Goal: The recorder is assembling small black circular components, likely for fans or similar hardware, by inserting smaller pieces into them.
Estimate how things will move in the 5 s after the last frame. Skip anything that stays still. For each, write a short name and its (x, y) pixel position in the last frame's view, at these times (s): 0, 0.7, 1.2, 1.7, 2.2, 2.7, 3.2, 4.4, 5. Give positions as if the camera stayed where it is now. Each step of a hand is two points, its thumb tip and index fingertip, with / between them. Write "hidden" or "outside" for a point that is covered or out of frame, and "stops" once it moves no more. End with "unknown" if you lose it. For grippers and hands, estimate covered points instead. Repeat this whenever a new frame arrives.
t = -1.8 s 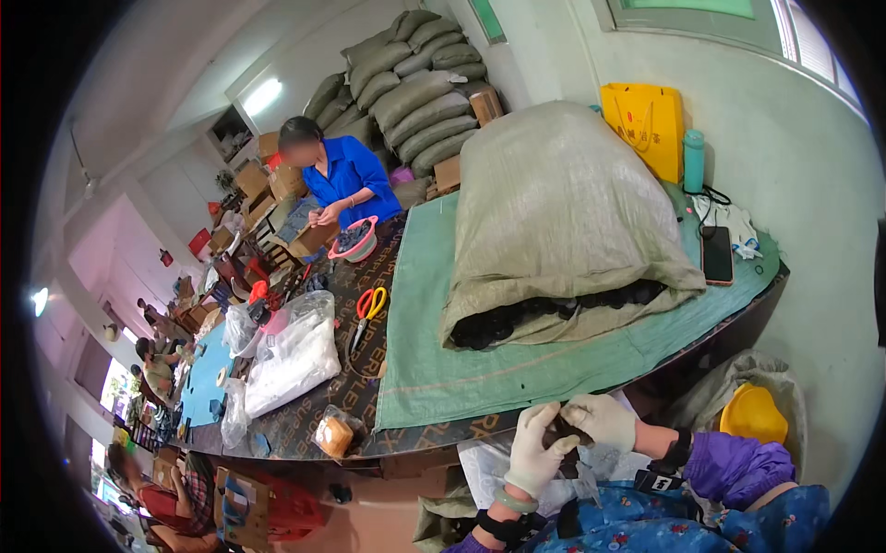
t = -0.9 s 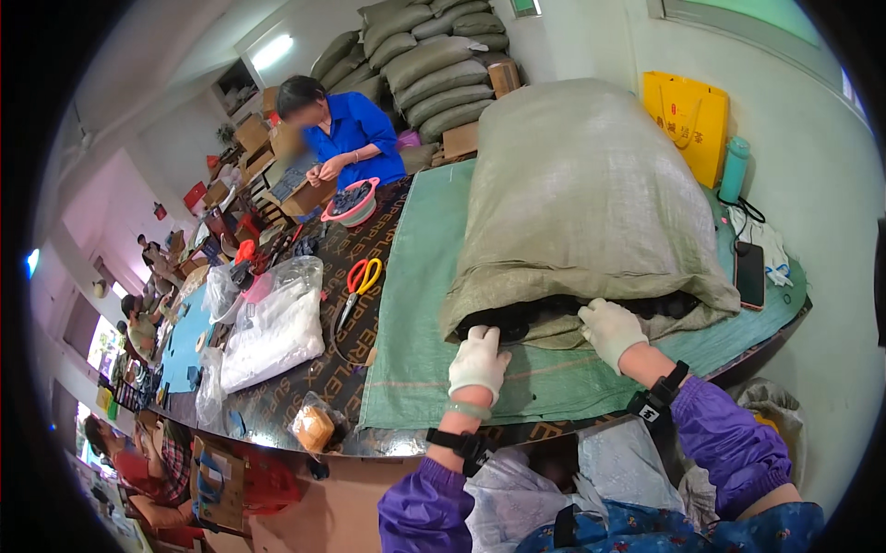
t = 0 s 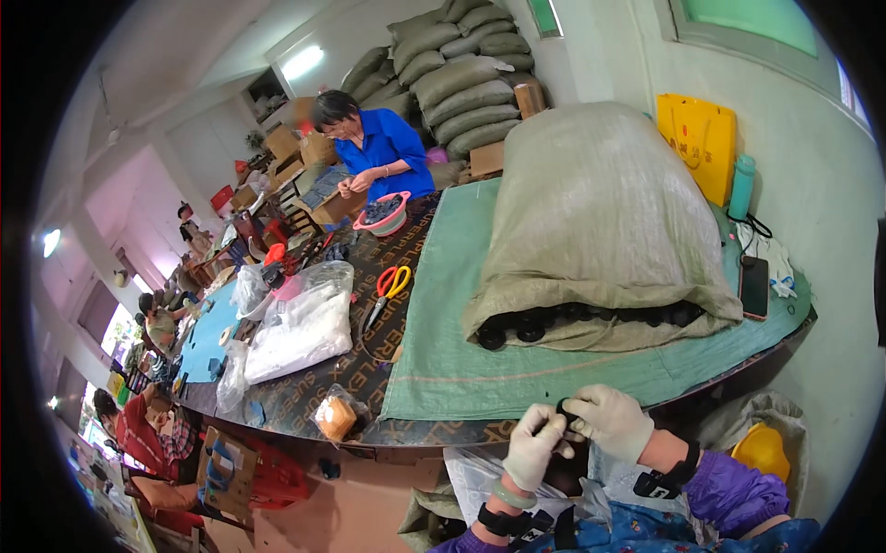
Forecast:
black plastic wheel: (562, 419) (567, 435) (561, 431) (542, 406) hidden hidden hidden hidden hidden
black plastic wheel: (491, 336) (491, 336) (491, 336) (491, 336) (491, 335) (511, 376) (560, 417) (499, 495) hidden
left hand: (557, 416)/(558, 418) (585, 440)/(565, 404) (578, 441)/(569, 414) (542, 418)/(539, 394) (501, 353)/(494, 342) (516, 384)/(512, 363) (551, 419)/(549, 418) (507, 497)/(509, 472) (432, 478)/(435, 471)
right hand: (580, 422)/(574, 408) (580, 430)/(573, 417) (576, 430)/(579, 420) (597, 388)/(597, 386) (620, 339)/(621, 329) (612, 370)/(611, 357) (581, 423)/(578, 406) (587, 441)/(583, 446) (637, 336)/(636, 326)

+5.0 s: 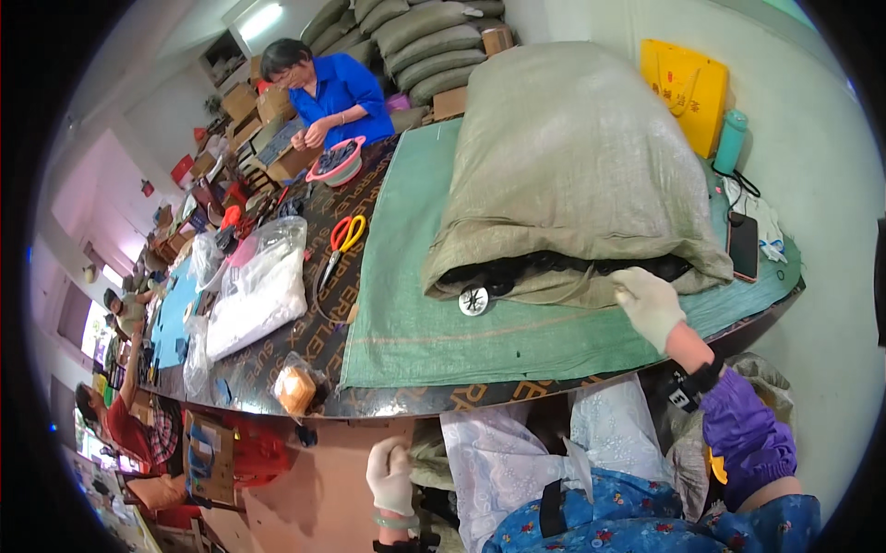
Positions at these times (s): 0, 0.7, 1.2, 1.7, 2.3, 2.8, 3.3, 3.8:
black wheel with white face: (473, 300) (473, 328) (522, 400) (536, 416) (535, 416) (550, 412) stops
left hand: (400, 449)/(403, 441) (477, 336)/(469, 328) (517, 401)/(519, 391) (555, 421)/(535, 385) (550, 427)/(542, 393) (560, 430)/(542, 384) (563, 423)/(551, 388) (560, 423)/(549, 388)
right hand: (618, 290)/(616, 278) (585, 296)/(580, 286) (561, 384)/(556, 366) (548, 415)/(544, 397) (550, 416)/(547, 399) (552, 411)/(555, 397) (560, 423)/(556, 402) (560, 425)/(554, 407)

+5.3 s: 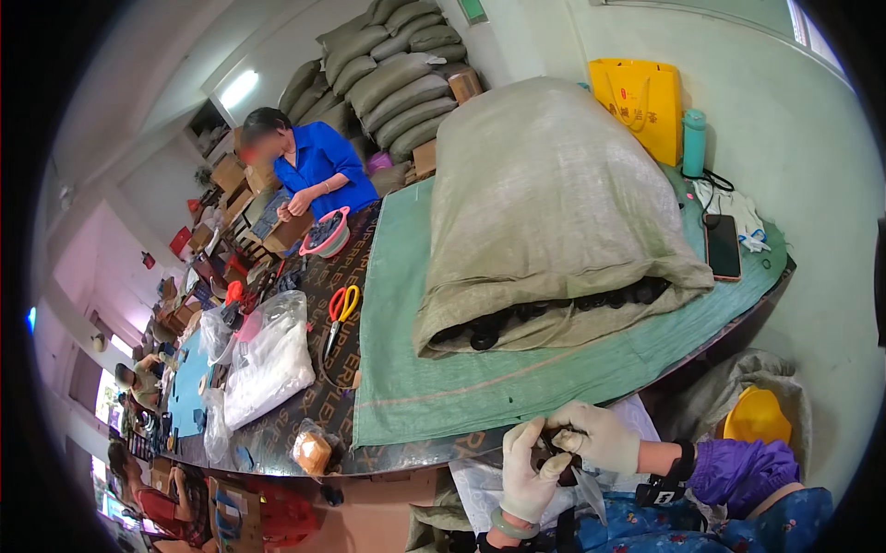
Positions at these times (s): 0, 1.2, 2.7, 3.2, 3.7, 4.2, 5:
black plastic wheel: (483, 339) (483, 339) (537, 442) (536, 443) (550, 438) (488, 395) hidden
left hand: (570, 457)/(537, 421) (496, 381)/(495, 375) (558, 444)/(529, 410) (552, 444)/(550, 419) (570, 444)/(551, 415) (483, 380)/(489, 378) (475, 379)/(474, 365)
right hand: (556, 444)/(546, 422) (604, 322)/(611, 317) (553, 436)/(548, 427) (551, 444)/(556, 420) (562, 427)/(563, 417) (608, 317)/(609, 303) (595, 366)/(596, 356)

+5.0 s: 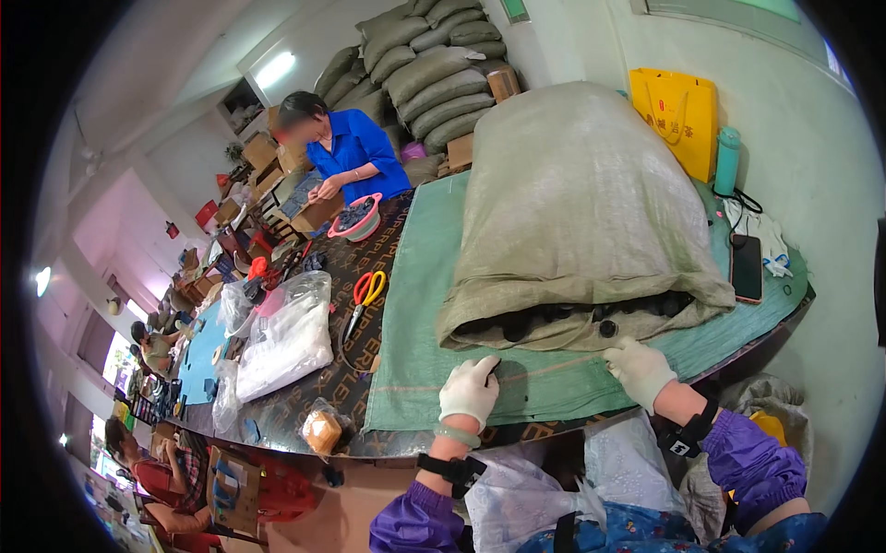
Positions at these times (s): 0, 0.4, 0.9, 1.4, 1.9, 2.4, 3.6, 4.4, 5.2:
black plastic wheel: (491, 369) (551, 439) (559, 451) (558, 458) (546, 470) hidden hidden hidden hidden
black plastic wheel: (515, 329) (515, 329) (515, 329) (515, 329) (515, 329) (515, 329) (554, 423) (571, 450) hidden
small black cap: (606, 328) (606, 328) (606, 328) (606, 328) (606, 328) (606, 328) (567, 423) hidden hidden
left hand: (492, 376)/(493, 361) (543, 439)/(548, 424) (572, 455)/(552, 423) (568, 462)/(546, 432) (558, 476)/(537, 445) (448, 537)/(437, 521) (544, 420)/(543, 420) (586, 460)/(564, 425) (515, 368)/(519, 362)
right hand: (611, 374)/(613, 364) (571, 431)/(565, 414) (570, 447)/(568, 434) (563, 450)/(565, 444) (549, 459)/(556, 462) (635, 359)/(631, 355) (573, 430)/(569, 411) (579, 437)/(578, 434) (618, 337)/(615, 325)

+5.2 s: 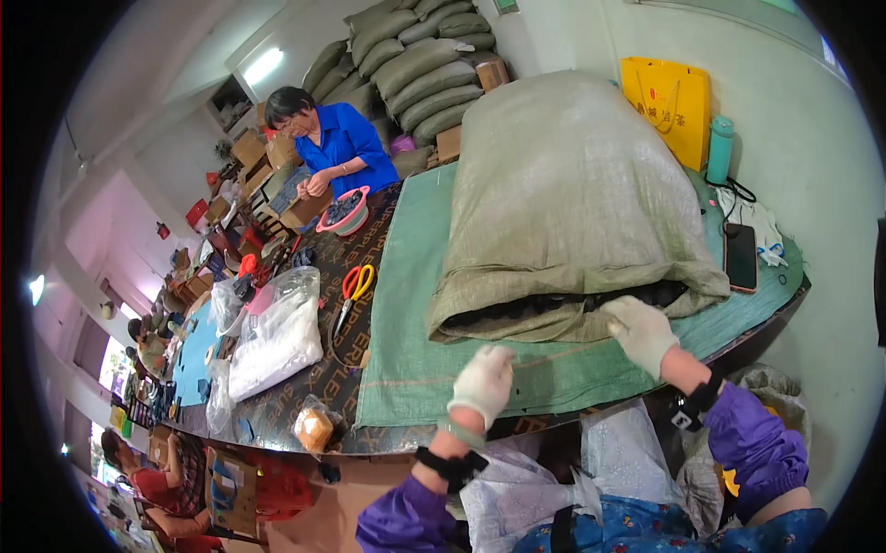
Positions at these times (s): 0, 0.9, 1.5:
black plastic wheel: hidden (495, 363) (552, 430)
left hand: (504, 360)/(509, 355) (507, 371)/(495, 347) (549, 422)/(557, 400)
right hand: (610, 327)/(606, 316) (615, 353)/(615, 340) (564, 438)/(561, 413)

